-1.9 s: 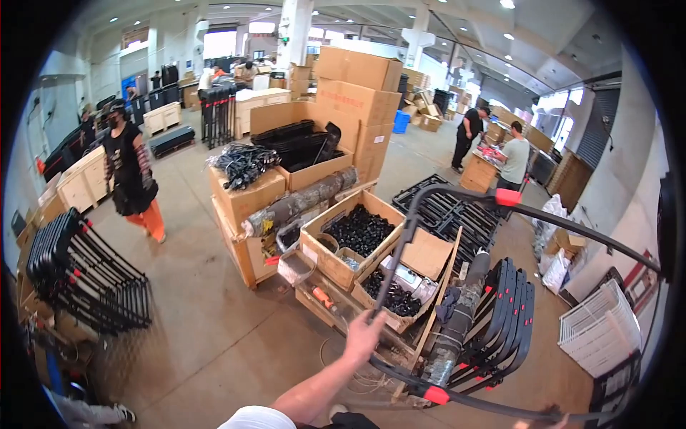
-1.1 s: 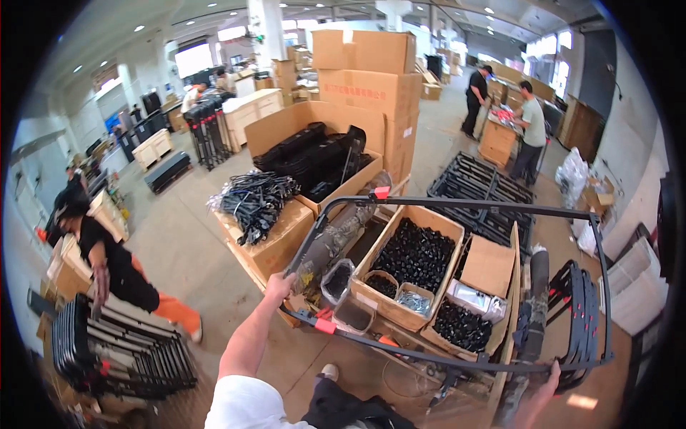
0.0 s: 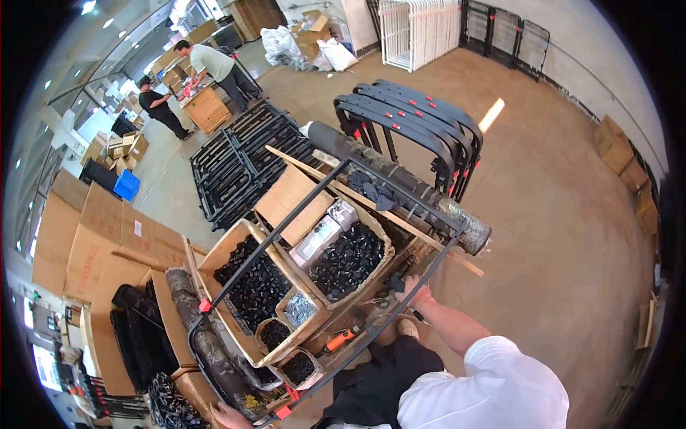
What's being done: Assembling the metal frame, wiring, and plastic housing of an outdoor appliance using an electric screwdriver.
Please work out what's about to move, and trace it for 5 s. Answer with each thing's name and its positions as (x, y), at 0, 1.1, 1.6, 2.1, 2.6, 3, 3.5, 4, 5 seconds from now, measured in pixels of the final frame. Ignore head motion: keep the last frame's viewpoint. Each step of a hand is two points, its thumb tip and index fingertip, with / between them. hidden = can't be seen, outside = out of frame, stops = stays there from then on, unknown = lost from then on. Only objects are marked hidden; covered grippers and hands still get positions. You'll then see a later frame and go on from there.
black metal frame with red clips: (322, 290) (334, 278) stops
black pneumatic drill with hose: (401, 287) (487, 353) (482, 374) (468, 342) (470, 354) (470, 349) (467, 339) (472, 322) (483, 359)
silver smartphone: (312, 246) (312, 246) (312, 246) (312, 246) (328, 233) (318, 241) (232, 348) (234, 360) (327, 234)
left hand: (217, 403)/(211, 402) (324, 217)/(323, 209) (194, 140)/(194, 85) (215, 118)/(216, 56) (321, 250)/(311, 237) (318, 259)/(302, 246) (223, 359)/(237, 340) (224, 371)/(241, 352) (319, 250)/(309, 240)
right hand: (399, 294)/(409, 286) (486, 365)/(489, 360) (480, 381)/(483, 386) (455, 368)/(458, 372) (467, 368)/(470, 373) (466, 362)/(469, 366) (466, 350)/(470, 353) (470, 331)/(473, 334) (477, 370)/(478, 374)

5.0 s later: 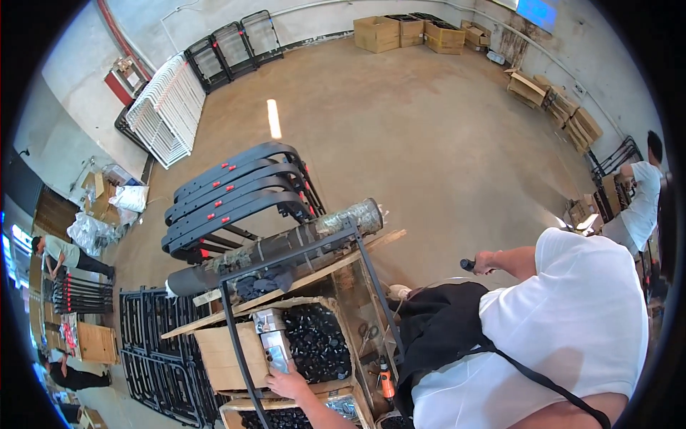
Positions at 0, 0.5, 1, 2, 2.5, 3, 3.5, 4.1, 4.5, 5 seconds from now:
black pneumatic drill with hose: (469, 265) (439, 250) (424, 230) (446, 216) (384, 194) (354, 203) (354, 207) (356, 211) (357, 207) (239, 255)
silver smartphone: (277, 353) (279, 367) stops
right hand: (476, 273)/(480, 274) (448, 257)/(454, 257) (441, 230)/(445, 228) (460, 220)/(464, 217) (392, 207)/(397, 200) (370, 217)/(375, 206) (370, 224)/(376, 211) (376, 225)/(379, 220) (378, 223)/(377, 220) (251, 269)/(266, 260)

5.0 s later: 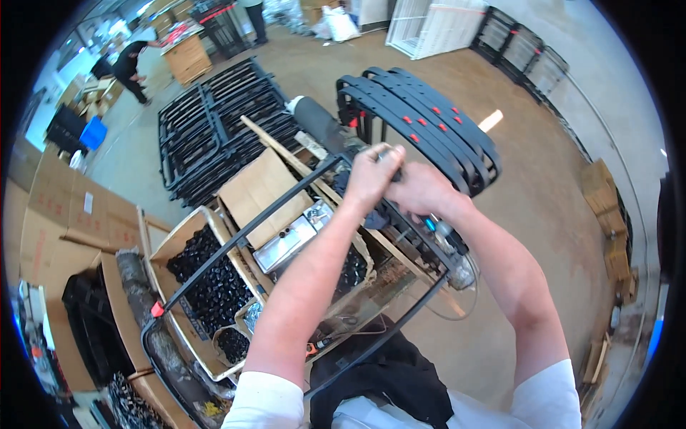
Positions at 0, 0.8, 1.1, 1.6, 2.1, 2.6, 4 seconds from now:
black pneumatic drill with hose: (394, 174) (339, 121) (338, 124) (340, 125) (325, 159) (224, 345) (197, 341)
left hand: (399, 149)/(399, 163) (335, 104)/(340, 112) (335, 108)/(341, 117) (336, 103)/(342, 112) (280, 169)/(302, 178) (214, 335)/(227, 335) (188, 334)/(199, 340)
right hand: (387, 193)/(400, 203) (336, 136)/(354, 145) (341, 140)/(348, 149) (346, 145)/(346, 145) (330, 182)/(328, 164) (246, 363)/(219, 339) (214, 358)/(195, 332)

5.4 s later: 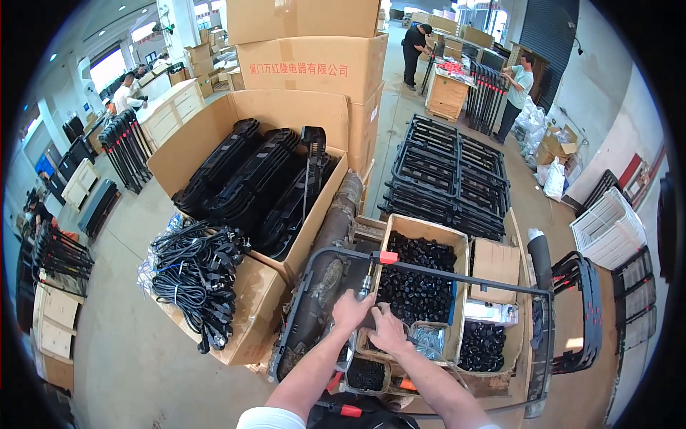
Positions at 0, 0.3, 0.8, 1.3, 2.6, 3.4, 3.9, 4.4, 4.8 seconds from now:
black pneumatic drill with hose: (366, 304) (372, 308) (379, 308) (380, 307) (386, 306) (376, 349) outside outside (327, 427)
left hand: (373, 296)/(355, 301) (379, 300)/(360, 303) (385, 302)/(365, 303) (386, 300)/(366, 299) (392, 295)/(374, 292) (382, 345)/(369, 348) outside (335, 426)/(327, 426) (333, 425)/(325, 425)
right hand: (366, 331)/(373, 310) (372, 334)/(383, 310) (381, 336)/(391, 310) (380, 333)/(393, 306) (386, 329)/(391, 308) (378, 384)/(386, 358) outside outside outside

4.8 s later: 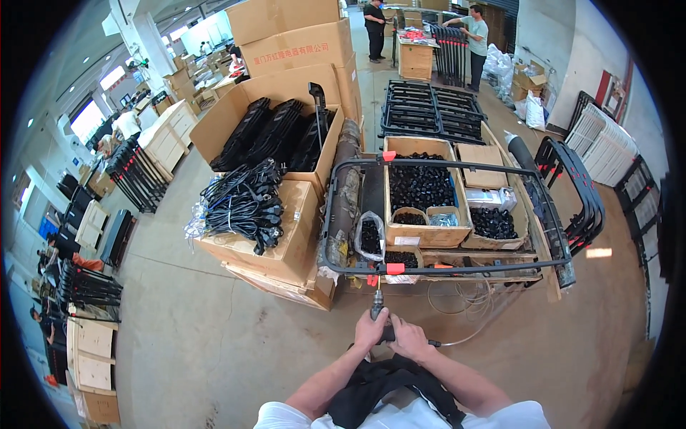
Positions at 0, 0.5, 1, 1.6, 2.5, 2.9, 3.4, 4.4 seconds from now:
left hand: (386, 310)/(378, 318) (386, 306)/(379, 315) (385, 302)/(375, 310) (382, 306)/(374, 313) (393, 310)/(386, 317) (394, 307)/(386, 314) (397, 302)/(386, 309) (399, 314)/(394, 322)
right hand: (389, 343)/(394, 318) (390, 341)/(396, 313) (389, 337)/(393, 313) (387, 341)/(389, 324) (398, 343)/(404, 320) (400, 340)/(407, 315) (401, 337)/(408, 309) (405, 344)/(404, 325)

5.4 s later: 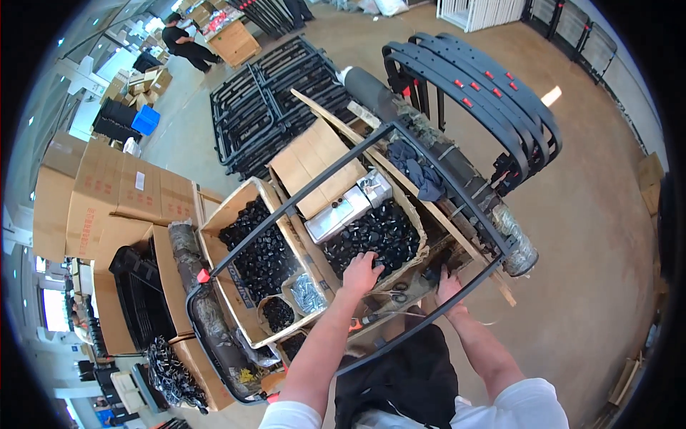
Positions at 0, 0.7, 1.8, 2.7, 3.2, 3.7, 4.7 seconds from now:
small black plastic end cap: (375, 262) (375, 164) (389, 119) (389, 122) (392, 123) (390, 122) (395, 126)
small black plastic end cap: hidden (396, 241) (506, 258) (511, 265) (515, 267) (512, 263) (508, 263)
left hand: (379, 266)/(375, 259) (379, 168)/(377, 163) (389, 127)/(390, 116) (392, 123)/(394, 117) (397, 125)/(398, 119) (399, 128)/(398, 118) (390, 117)/(366, 98)
right hand: (442, 288)/(448, 266) (396, 251)/(398, 251) (503, 269)/(506, 252) (507, 271)/(514, 260) (507, 273)/(523, 265) (516, 284)/(524, 274) (506, 263)/(519, 276)

